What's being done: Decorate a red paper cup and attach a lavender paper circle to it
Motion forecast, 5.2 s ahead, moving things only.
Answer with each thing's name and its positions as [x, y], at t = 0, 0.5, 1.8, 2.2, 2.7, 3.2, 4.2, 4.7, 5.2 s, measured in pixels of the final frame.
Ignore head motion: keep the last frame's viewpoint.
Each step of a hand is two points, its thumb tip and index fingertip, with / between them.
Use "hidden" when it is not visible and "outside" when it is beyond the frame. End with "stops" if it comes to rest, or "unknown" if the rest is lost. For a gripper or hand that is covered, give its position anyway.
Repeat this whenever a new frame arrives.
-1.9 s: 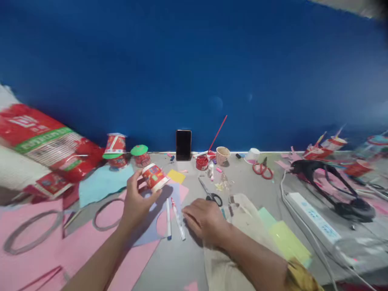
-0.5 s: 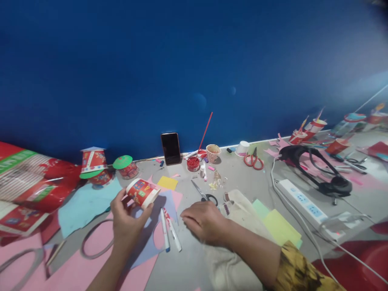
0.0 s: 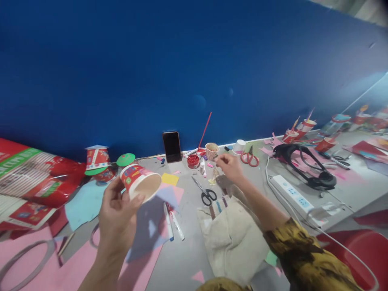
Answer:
red patterned paper cup: [140, 182] [148, 179] [148, 183] [149, 179] [152, 179] [155, 179] [149, 179] [143, 168] [140, 186]
long red paintbrush: [204, 131] [204, 131] [204, 131] [204, 131] [204, 128] [217, 135] [206, 134] [218, 136] [222, 126]
left hand: [144, 188]/[124, 175] [158, 184]/[136, 173] [158, 185]/[139, 178] [160, 183]/[140, 175] [160, 183]/[142, 175] [163, 185]/[144, 175] [155, 183]/[136, 174] [142, 188]/[126, 151] [143, 198]/[126, 175]
right hand: [214, 155]/[216, 162] [209, 163]/[206, 166] [211, 163]/[213, 172] [214, 156]/[218, 167] [197, 134]/[200, 140] [206, 140]/[204, 146] [205, 125]/[208, 135] [218, 128]/[208, 139] [212, 125]/[211, 139]

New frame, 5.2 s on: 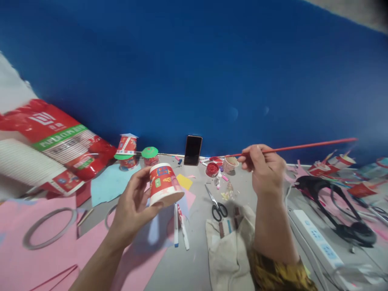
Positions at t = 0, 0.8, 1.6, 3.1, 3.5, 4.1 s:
red patterned paper cup: [164, 184] [159, 188] [144, 198] hidden [171, 197] [179, 195]
long red paintbrush: [273, 150] [225, 145] stops
white marker with blue end: [176, 226] [176, 226] [177, 224] hidden [230, 178] [244, 203]
left hand: [167, 198]/[153, 170] [163, 197]/[149, 179] [148, 208]/[132, 185] unknown
right hand: [254, 145]/[246, 157] [216, 154]/[218, 160] [182, 236]/[178, 238] unknown

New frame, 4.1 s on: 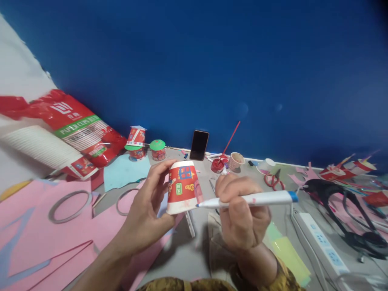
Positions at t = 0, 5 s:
white marker with blue end: [249, 200] [213, 194]
left hand: [182, 207]/[176, 163] [177, 218]/[179, 172]
right hand: [238, 198]/[222, 203] [217, 193]/[202, 202]

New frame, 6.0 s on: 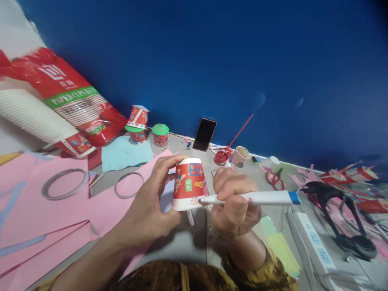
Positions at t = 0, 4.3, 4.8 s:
white marker with blue end: [250, 198] hidden [258, 195]

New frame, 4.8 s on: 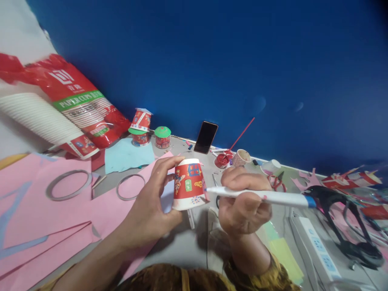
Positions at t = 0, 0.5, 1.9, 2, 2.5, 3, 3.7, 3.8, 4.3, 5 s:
red patterned paper cup: [189, 184] [182, 173] [172, 176] [172, 175] [172, 177] [173, 179] [174, 180] [175, 181] stops
white marker with blue end: [261, 196] [236, 179] [230, 192] [227, 191] [229, 193] [226, 195] [229, 193] stops
left hand: [181, 204]/[186, 160] [185, 190]/[172, 153] [171, 193]/[162, 152] [171, 194]/[163, 153] [173, 196]/[164, 154] [173, 197]/[164, 155] [174, 198]/[165, 156] [174, 199]/[166, 156] stops
right hand: [249, 195]/[228, 191] [217, 170]/[213, 166] [211, 188]/[205, 183] [208, 195]/[201, 192] [208, 201]/[201, 195] [203, 201]/[197, 200] [206, 199]/[202, 197] [207, 197]/[202, 198] [209, 198]/[203, 196] [206, 197]/[202, 197]

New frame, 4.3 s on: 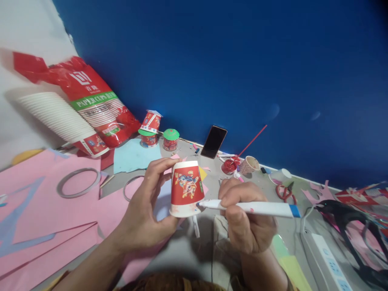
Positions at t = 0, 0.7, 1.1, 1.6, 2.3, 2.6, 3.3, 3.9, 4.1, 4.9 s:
white marker with blue end: [250, 208] [249, 207] [247, 206] [249, 208] [245, 209] [244, 211] [248, 210] [241, 212] [247, 211] [254, 210]
right hand: [225, 211]/[219, 208] [221, 209]/[217, 210] [218, 209]/[214, 209] [222, 210]/[217, 209] [218, 209]/[213, 213] [217, 215]/[212, 215] [219, 213]/[215, 215] [215, 213]/[211, 219] [220, 212]/[215, 218] [226, 211]/[222, 213]

